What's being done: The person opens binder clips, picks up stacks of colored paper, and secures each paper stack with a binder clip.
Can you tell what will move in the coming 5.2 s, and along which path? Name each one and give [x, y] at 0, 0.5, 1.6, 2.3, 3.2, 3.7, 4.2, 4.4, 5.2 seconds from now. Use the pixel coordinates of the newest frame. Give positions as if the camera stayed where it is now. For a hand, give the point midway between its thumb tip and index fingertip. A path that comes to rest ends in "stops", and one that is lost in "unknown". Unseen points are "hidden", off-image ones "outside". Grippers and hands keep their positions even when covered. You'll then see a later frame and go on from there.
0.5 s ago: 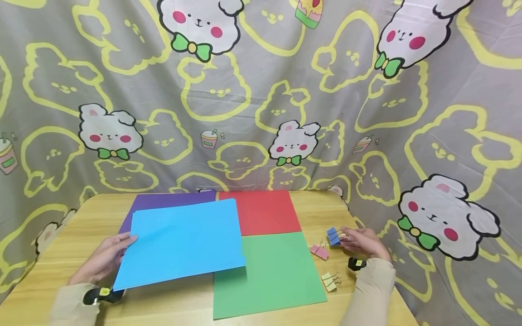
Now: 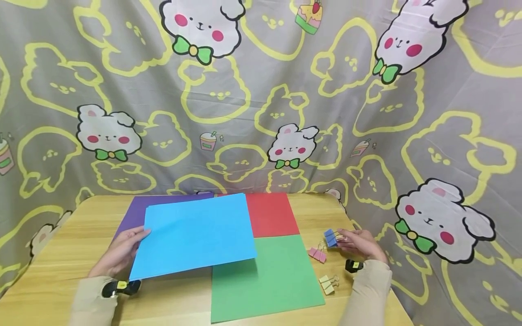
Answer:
blue paper stack: [197, 234] [201, 234] [203, 232] [207, 233] stops
blue binder clip: [331, 237] [327, 235] [311, 213] [311, 210] [301, 214] [292, 215] [287, 215] [285, 215] [278, 214]
left hand: [144, 230] [150, 229] [153, 226] [158, 226] stops
right hand: [342, 235] [338, 233] [323, 209] [322, 206] [309, 205] [302, 208] [295, 209] [293, 209] [287, 210]

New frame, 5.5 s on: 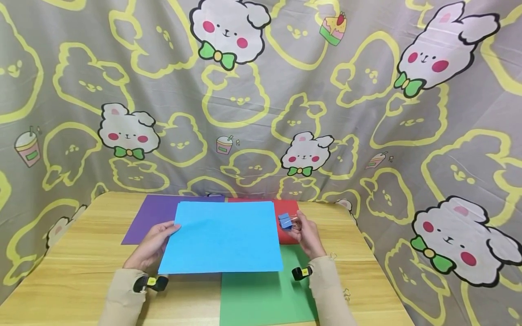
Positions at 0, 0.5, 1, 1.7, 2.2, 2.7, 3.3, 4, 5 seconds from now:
blue binder clip: [285, 221] [282, 220] [280, 220] [280, 218] [279, 219] [276, 220] [274, 221] [272, 224] [272, 227]
right hand: [295, 217] [292, 217] [290, 216] [290, 216] [288, 215] [286, 216] [284, 218] [280, 217] [279, 220]

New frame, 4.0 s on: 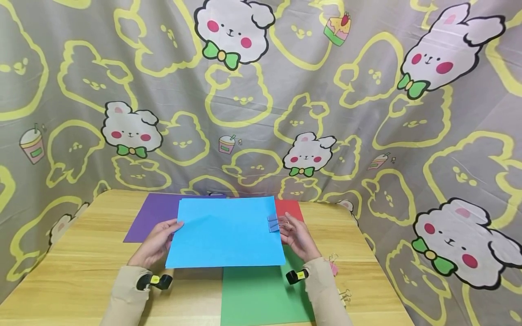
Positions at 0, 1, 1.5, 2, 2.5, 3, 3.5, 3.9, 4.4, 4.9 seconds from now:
right hand: [282, 217] [280, 219] [283, 217] [283, 217] [283, 217] [283, 217] [278, 219] [274, 224] stops

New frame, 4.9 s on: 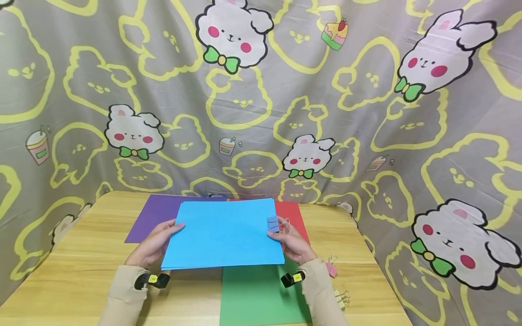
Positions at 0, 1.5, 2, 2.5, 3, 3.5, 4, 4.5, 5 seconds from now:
blue paper stack: [225, 233] [169, 270] [162, 280] [156, 285] stops
blue binder clip: [274, 225] [225, 256] [218, 266] [215, 271] stops
left hand: [182, 224] [125, 255] unknown
right hand: [270, 226] [221, 258] [219, 267] [215, 274] [215, 274] [218, 272] [219, 273] [261, 234] [324, 223]

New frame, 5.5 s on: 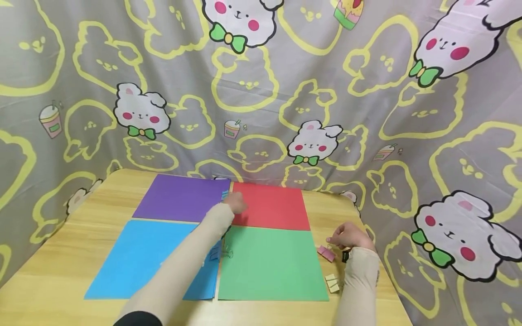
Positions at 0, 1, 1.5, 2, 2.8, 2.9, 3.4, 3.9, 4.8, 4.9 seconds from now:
red paper stack: [269, 206] [275, 207] [279, 207] [281, 208] [284, 210] [285, 210] [283, 206] [282, 206] [280, 202] [279, 200]
pink binder clip: [327, 254] [328, 252] [330, 248] [329, 244] [333, 236] [334, 235] [331, 230] [330, 233] [330, 225] [329, 225]
left hand: [242, 208] [242, 210] [242, 206] [246, 209] [247, 207] [248, 207] [250, 201] stops
right hand: [332, 244] [337, 248] [339, 244] [340, 241] [341, 234] [342, 234] [339, 230] [336, 232] [341, 219] [341, 218]

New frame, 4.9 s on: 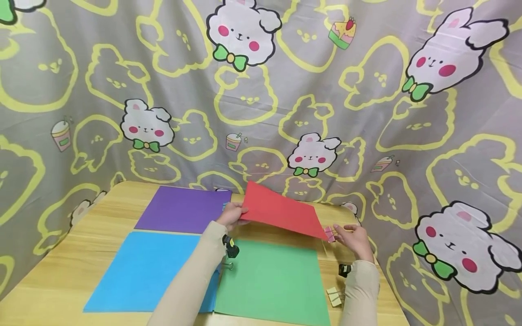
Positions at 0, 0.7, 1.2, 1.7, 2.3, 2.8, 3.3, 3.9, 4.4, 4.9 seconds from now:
red paper stack: [280, 210] [278, 210] [273, 211] [267, 215] [266, 212] stops
pink binder clip: [329, 235] [328, 231] [323, 227] [321, 223] [317, 222] [318, 221] [317, 219] stops
left hand: [249, 208] [241, 211] [234, 213] [229, 217] [225, 214] stops
right hand: [341, 228] [337, 226] [333, 224] [330, 222] [328, 219] stops

